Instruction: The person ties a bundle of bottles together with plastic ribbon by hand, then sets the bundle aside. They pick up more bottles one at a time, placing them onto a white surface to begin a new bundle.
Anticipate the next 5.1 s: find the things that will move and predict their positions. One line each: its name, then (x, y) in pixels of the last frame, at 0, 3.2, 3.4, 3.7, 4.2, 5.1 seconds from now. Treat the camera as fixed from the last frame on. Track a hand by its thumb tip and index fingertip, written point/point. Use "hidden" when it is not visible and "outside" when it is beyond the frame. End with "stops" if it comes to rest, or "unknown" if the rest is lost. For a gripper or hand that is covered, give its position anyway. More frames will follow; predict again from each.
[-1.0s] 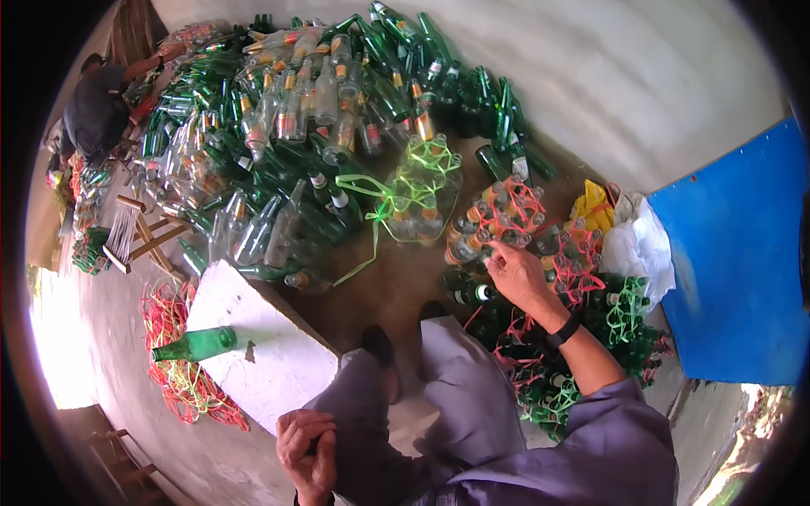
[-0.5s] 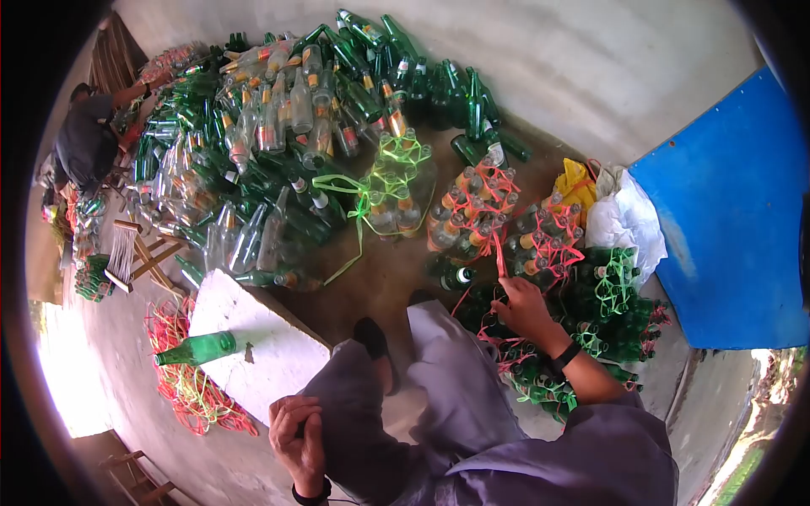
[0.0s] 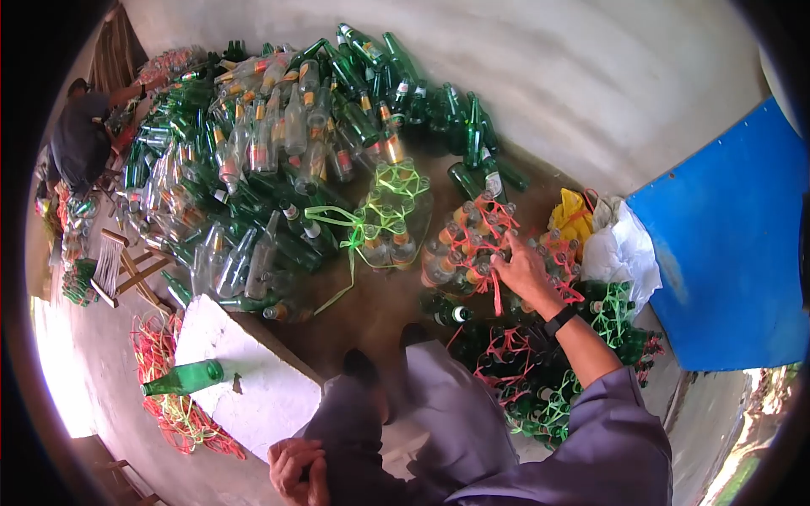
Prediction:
plain green glass bottle: (464, 180) (464, 180) (466, 176) (468, 171) (489, 181) (347, 293)

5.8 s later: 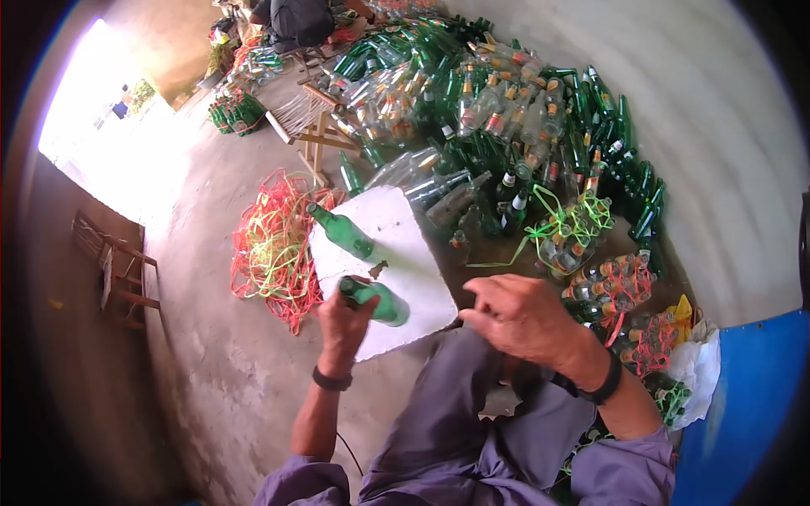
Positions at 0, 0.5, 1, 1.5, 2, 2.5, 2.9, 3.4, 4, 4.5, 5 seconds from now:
plain green glass bottle: (377, 301) (342, 278) stops
left hand: (375, 298)/(367, 284) (332, 270)/(324, 263) (330, 273)/(326, 267) (336, 301)/(328, 291) (361, 334)/(352, 320) (463, 375)/(461, 345) (496, 368)/(501, 341) (499, 354)/(497, 331) (509, 343)/(509, 322) (506, 340)/(509, 319) (497, 339)/(495, 318)
right hand: (469, 320)/(479, 297) (597, 370)/(601, 365) (545, 427)/(545, 421) (536, 447)/(536, 456) (530, 445)/(528, 452) (622, 407)/(618, 407) (664, 351)/(672, 346) (645, 350)/(660, 327) (642, 349)/(649, 342) (643, 345)/(646, 346) (653, 340)/(658, 342)

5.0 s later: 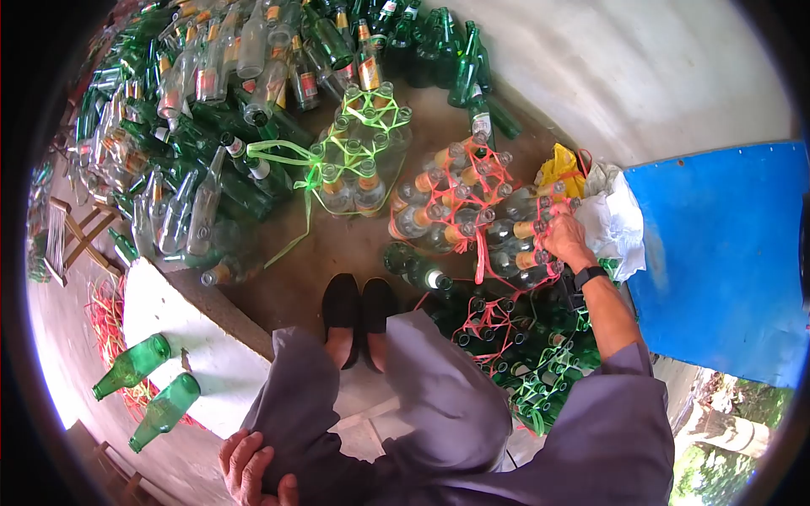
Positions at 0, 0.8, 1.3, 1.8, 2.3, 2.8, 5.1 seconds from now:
green bottle with large white label: (481, 123) (481, 123) (481, 123) (481, 123) (481, 123) (481, 123) (499, 120)
clear bottle bundle tied with red ribbon: (532, 233) (541, 209) (549, 206) stops
left hand: (287, 472)/(267, 444) (300, 458)/(280, 433) (297, 459)/(279, 434) (282, 455)/(264, 430) (281, 443)/(264, 415) (281, 413)/(266, 380) (270, 323)/(255, 295)
right hand: (541, 235)/(550, 235) (557, 213)/(561, 205) (486, 201)/(496, 164) (451, 217)/(465, 170) (448, 202)/(466, 182) (452, 202)/(466, 182) (498, 123)/(505, 126)

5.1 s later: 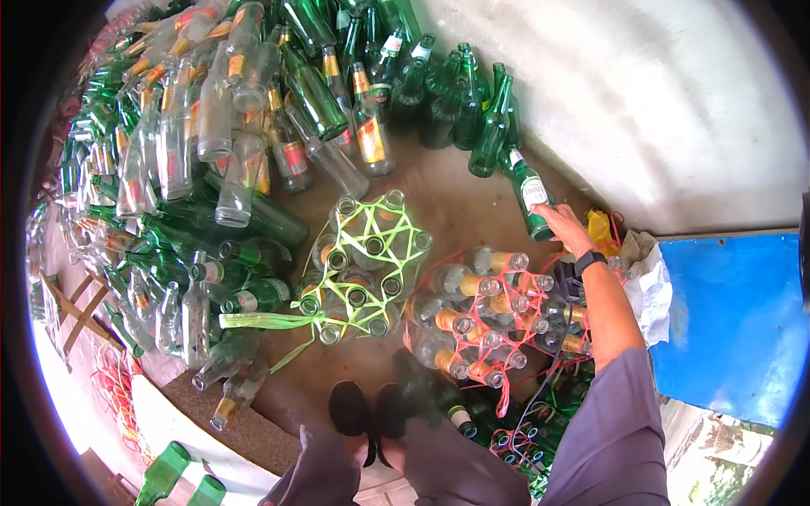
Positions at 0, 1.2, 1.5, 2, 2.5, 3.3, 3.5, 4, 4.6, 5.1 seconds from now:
green bottle with large white label: (532, 196) outside outside (168, 497) (166, 474) stops
right hand: (535, 215)/(540, 210) outside outside outside outside/(421, 493) (497, 444)/(499, 418) (508, 413)/(517, 383) (492, 364)/(521, 300) (497, 346)/(501, 295) (478, 340)/(495, 317)

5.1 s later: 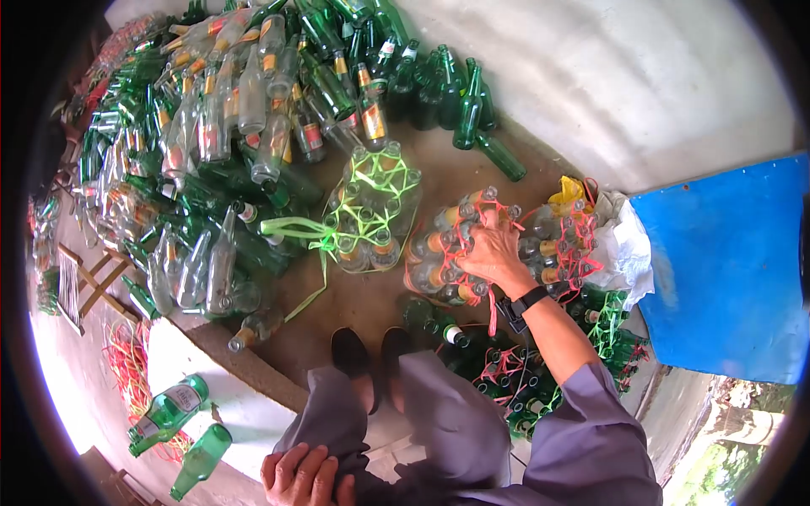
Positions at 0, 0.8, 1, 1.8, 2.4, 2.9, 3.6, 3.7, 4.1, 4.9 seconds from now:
clear bottle bundle tied with red ribbon: (466, 249) (482, 224) (489, 208) (489, 198) (492, 204) stops
plain green glass bottle: (415, 311) (415, 311) (415, 311) (415, 311) (415, 311) (415, 311) (415, 311) (415, 311) (415, 311) (400, 337)
left hand: (342, 475)/(332, 459) (336, 436)/(325, 419) (335, 433)/(324, 415) (332, 449)/(321, 428) (339, 496)/(327, 480) outside outside outside outside outside
right hand: (462, 256)/(476, 239) (486, 233)/(500, 226) (493, 211)/(508, 205) (499, 207)/(511, 182) (448, 365)/(455, 325) (461, 375)/(473, 331) (465, 400)/(476, 362) (463, 398)/(474, 360) (436, 359)/(442, 326) (400, 363)/(417, 352)

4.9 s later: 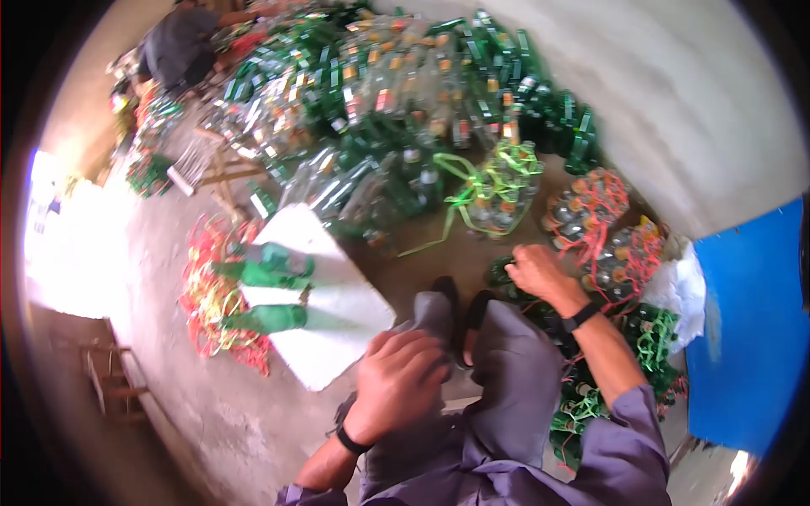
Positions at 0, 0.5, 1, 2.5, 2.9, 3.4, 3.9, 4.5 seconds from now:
plain green glass bottle: (504, 271) (413, 291) (305, 307) (285, 287) stops
green bottle with white neck label: (528, 290) (528, 290) (528, 290) (524, 291) (507, 269) (375, 326) (251, 381) (230, 295)
left hand: (439, 369)/(438, 354) (413, 322)/(396, 285) (301, 309)/(287, 300) (304, 341)/(273, 323) (380, 333)/(369, 307) (383, 353)/(342, 317) (237, 386)/(225, 379) (216, 291)/(213, 293)
right hand: (509, 267)/(522, 265) (410, 314)/(418, 298) (494, 284)/(497, 259) (538, 287)/(542, 284) (525, 269)/(534, 259) (346, 377)/(348, 353) (438, 361)/(436, 329) (537, 315)/(540, 301)

